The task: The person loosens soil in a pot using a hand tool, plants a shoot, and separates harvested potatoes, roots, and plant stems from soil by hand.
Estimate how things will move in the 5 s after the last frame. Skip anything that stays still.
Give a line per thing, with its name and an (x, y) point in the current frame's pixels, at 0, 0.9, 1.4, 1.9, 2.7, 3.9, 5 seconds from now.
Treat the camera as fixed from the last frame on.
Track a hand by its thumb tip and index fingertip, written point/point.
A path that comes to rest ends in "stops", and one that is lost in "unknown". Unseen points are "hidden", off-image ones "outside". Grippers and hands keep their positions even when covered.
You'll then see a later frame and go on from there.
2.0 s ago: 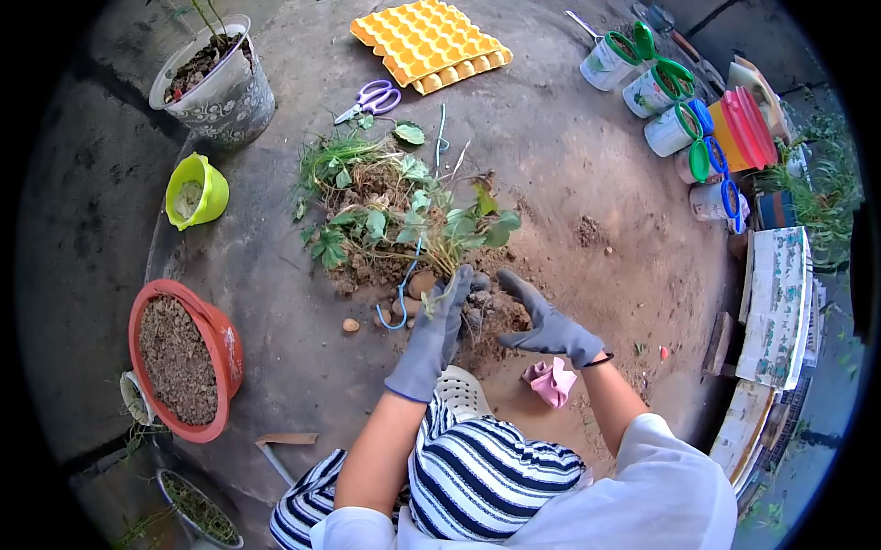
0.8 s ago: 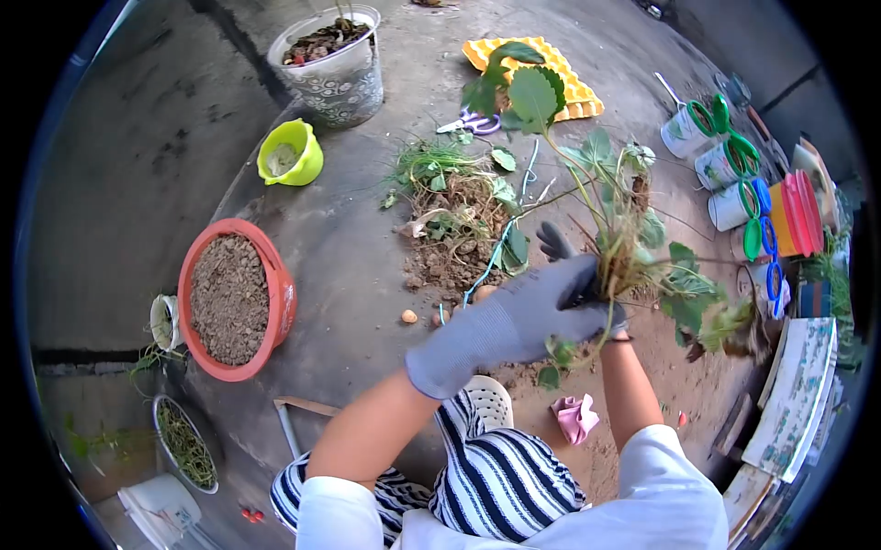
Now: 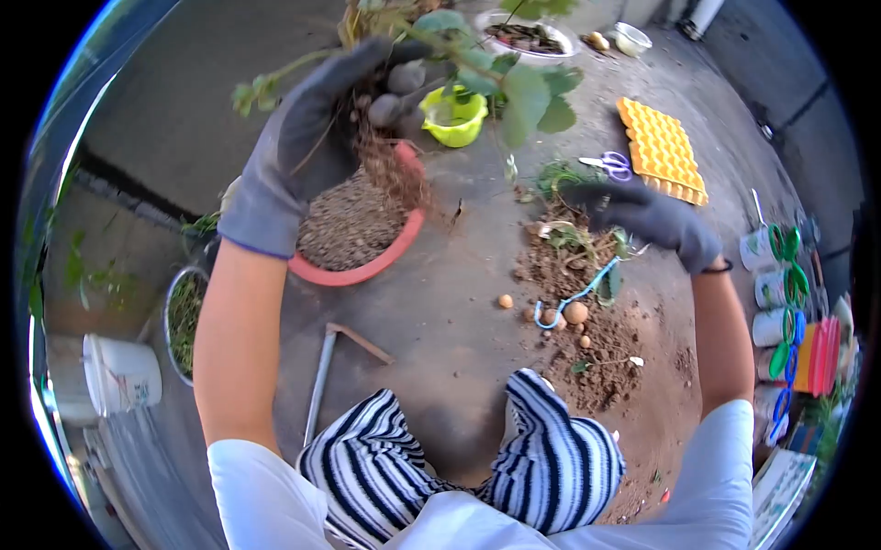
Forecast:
leafy strawberry plant with roots: (392, 69) (202, 98) (201, 116) (248, 164) (252, 123) (231, 138) (209, 144)
metal hand hoe: (322, 374) (322, 374) (322, 374) (353, 332) (388, 353) (341, 229) (351, 236)
left hand: (365, 54)/(416, 57) (145, 104)/(202, 79) (191, 143)/(217, 121) (254, 190)/(268, 165) (245, 132)/(262, 140) (241, 149)/(244, 143) (217, 151)/(225, 143)
right hand: (601, 218)/(576, 192) (399, 193)/(401, 171) (383, 157)/(373, 127) (313, 404)/(323, 391) (382, 327)/(389, 312) (341, 268)/(360, 259) (342, 263)/(366, 266)

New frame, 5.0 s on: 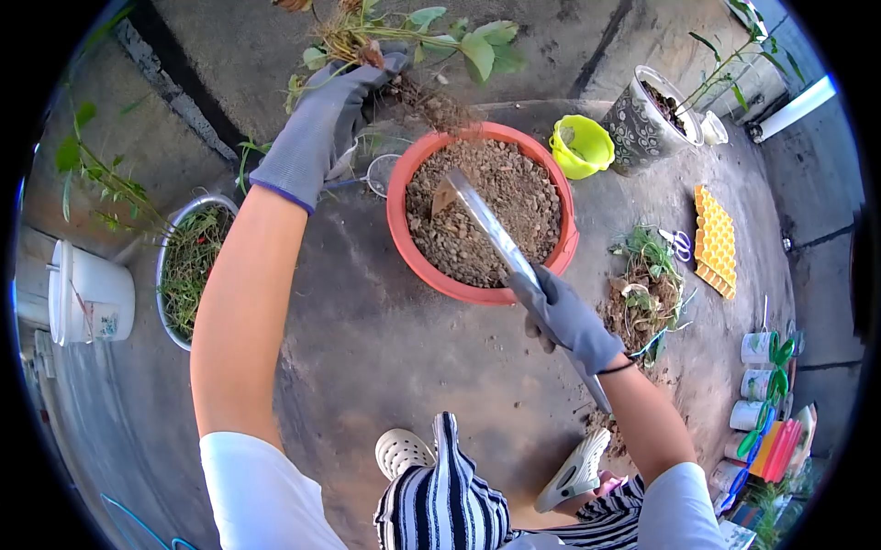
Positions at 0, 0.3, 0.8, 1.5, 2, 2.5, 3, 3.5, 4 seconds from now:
leafy strawberry plant with roots: (372, 48) (373, 67) (363, 179) (353, 196) (342, 200) (344, 204) (339, 196) (392, 183) (468, 198)
metal hand hoe: (507, 250) (500, 253) (508, 267) (510, 256) (498, 240) (503, 252) (520, 264) (529, 270) (552, 268)
left hand: (385, 65)/(392, 61) (393, 79)/(398, 75) (408, 184)/(407, 170) (392, 187)/(387, 170) (381, 184)/(380, 166) (385, 185)/(381, 169) (388, 179)/(382, 160) (421, 201)/(434, 185) (440, 227)/(442, 215)
right hand: (513, 286)/(517, 292) (517, 294)/(524, 294) (515, 307)/(523, 309) (526, 307)/(538, 300) (527, 295)/(541, 292) (516, 299)/(530, 298) (535, 315)/(544, 307) (541, 312)/(545, 301) (558, 313)/(563, 299)

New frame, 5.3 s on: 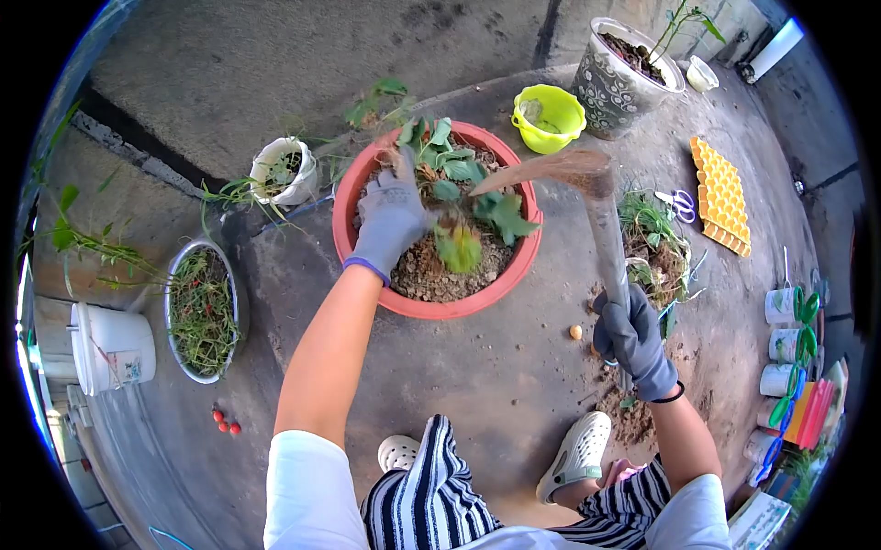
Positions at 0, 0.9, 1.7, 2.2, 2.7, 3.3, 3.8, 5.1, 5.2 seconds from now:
leafy strawberry plant with roots: (447, 192) (335, 211) (331, 215) (330, 219) (330, 218) (330, 221) (328, 225) (340, 224) (344, 219)
metal hand hoe: (608, 247) (474, 248) (473, 245) (514, 222) (527, 287) (481, 264) (479, 257) (431, 255) (428, 248)
left hand: (433, 215)/(393, 148) (326, 226)/(335, 206) (316, 229)/(323, 218) (320, 246)/(329, 229) (305, 239)/(310, 225) (319, 236)/(323, 214) (313, 256)/(313, 233) (362, 296)/(348, 274) (358, 291)/(346, 266)
right hand: (609, 303)/(604, 308) (496, 295)/(514, 292) (494, 292)/(506, 291) (539, 297)/(540, 276) (547, 333)/(550, 345) (503, 313)/(510, 314) (477, 320)/(487, 312) (508, 294)/(465, 250) (505, 282)/(458, 235)

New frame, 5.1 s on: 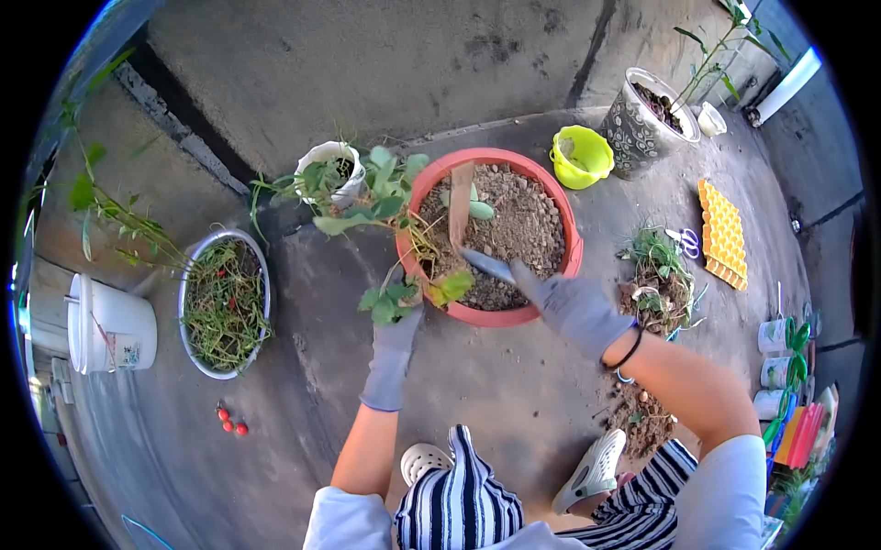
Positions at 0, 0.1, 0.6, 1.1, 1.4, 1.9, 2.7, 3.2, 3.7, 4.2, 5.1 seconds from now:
leafy strawberry plant with roots: (406, 231) (405, 228) (411, 231) (411, 231) (404, 210) (384, 211) (398, 233) (411, 226) (408, 225) (404, 228) (394, 227)
metal hand hoe: (493, 268) (496, 262) (491, 274) (563, 251) (586, 243) (555, 280) (502, 257) (509, 284) (536, 265) (501, 259) (508, 240)
left hand: (415, 303)/(402, 281) (407, 298)/(396, 274) (374, 282)/(386, 263) (361, 251)/(325, 218) (479, 258)/(466, 247) (432, 253)/(419, 245) (351, 306)/(356, 281) (330, 172)/(345, 163) (341, 154)/(348, 152) (320, 249)/(332, 236) (398, 138)/(405, 118)
right hand: (557, 307)/(524, 266) (562, 294)/(526, 252) (558, 299)/(528, 262) (588, 300)/(581, 264) (573, 250)/(563, 260) (540, 283)/(530, 300) (532, 296)/(532, 252) (543, 326)/(542, 279) (567, 325)/(560, 267) (532, 301)/(534, 261) (540, 294)/(539, 257)

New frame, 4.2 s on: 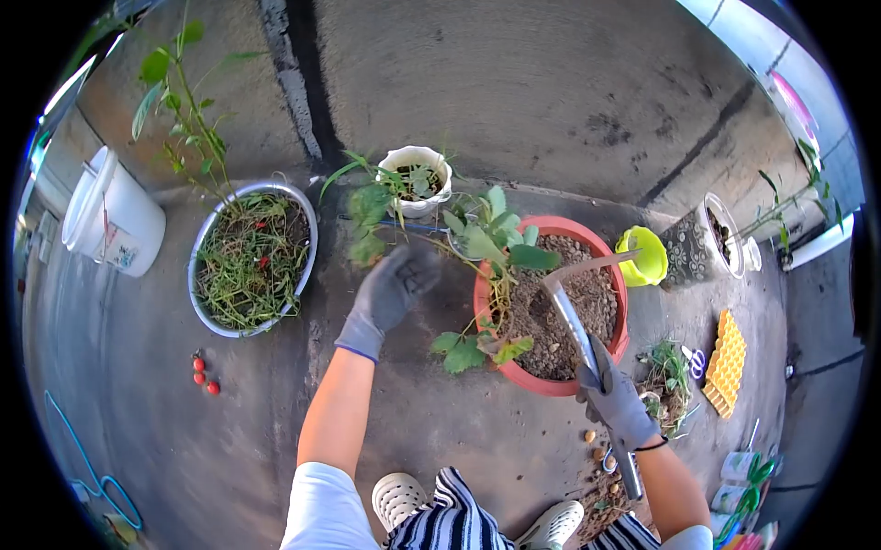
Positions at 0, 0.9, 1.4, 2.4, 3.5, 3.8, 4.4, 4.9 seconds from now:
leafy strawberry plant with roots: (496, 272) (481, 265) (504, 281) (482, 251) (487, 281) (480, 285) (455, 245) (448, 247)
metal hand hoe: (578, 337) (595, 324) (620, 365) (620, 365) (600, 336) (626, 322) (650, 318) (647, 315)
left hand: (401, 256)/(420, 249) (526, 186)/(531, 167) (572, 219)/(591, 190) (502, 310)/(487, 283) (583, 194)/(584, 187) (576, 178)/(577, 172) (574, 185)/(572, 177) (540, 208)/(536, 194)
right hand: (581, 381)/(591, 344) (593, 377)/(601, 344) (673, 198)/(650, 199) (624, 199)/(623, 196) (578, 373)/(590, 337) (603, 370)/(617, 328) (613, 348)/(624, 322) (615, 353)/(624, 327)

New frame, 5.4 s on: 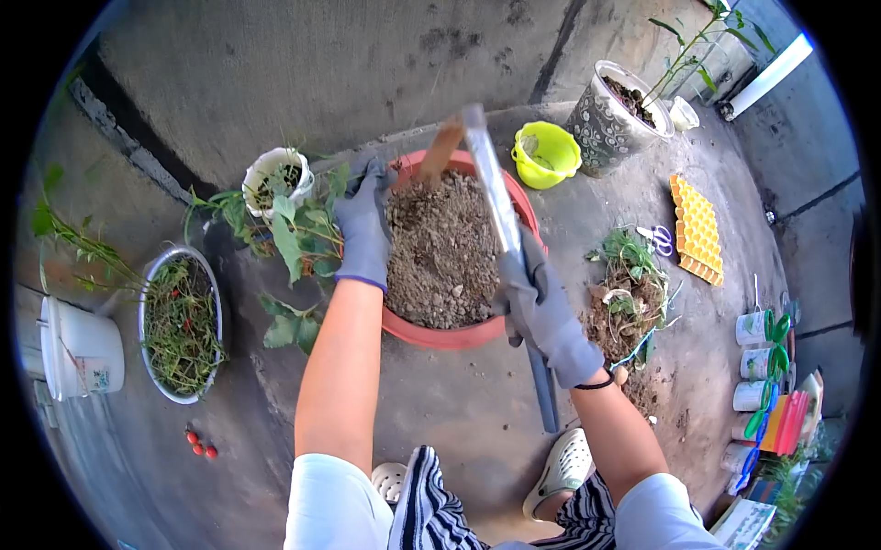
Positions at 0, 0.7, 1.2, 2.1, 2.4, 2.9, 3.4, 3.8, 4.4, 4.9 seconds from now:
leafy strawberry plant with roots: (306, 241) (310, 238) (313, 238) (315, 239) (318, 228) (321, 222) (316, 222) (313, 227) (319, 230) (310, 233)
metal hand hoe: (501, 213) (487, 235) (493, 251) (499, 265) (502, 261) (502, 259) (566, 243) (535, 253) (518, 245) (535, 218)
left hand: (376, 167)/(370, 157) (383, 162)/(374, 153) (389, 161)/(384, 157) (400, 170)/(396, 161) (416, 189)/(410, 187) (419, 199)/(407, 194) (417, 199)/(403, 193) (408, 202)/(413, 199) (406, 204)/(406, 203) (395, 214)/(408, 208)
right hand: (502, 269)/(510, 231) (483, 259)/(484, 251) (490, 285)/(494, 271) (493, 300)/(501, 277) (494, 306)/(503, 279) (503, 318)/(509, 278) (563, 310)/(561, 279) (528, 293)/(530, 273) (499, 272)/(502, 248) (511, 248)/(516, 222)

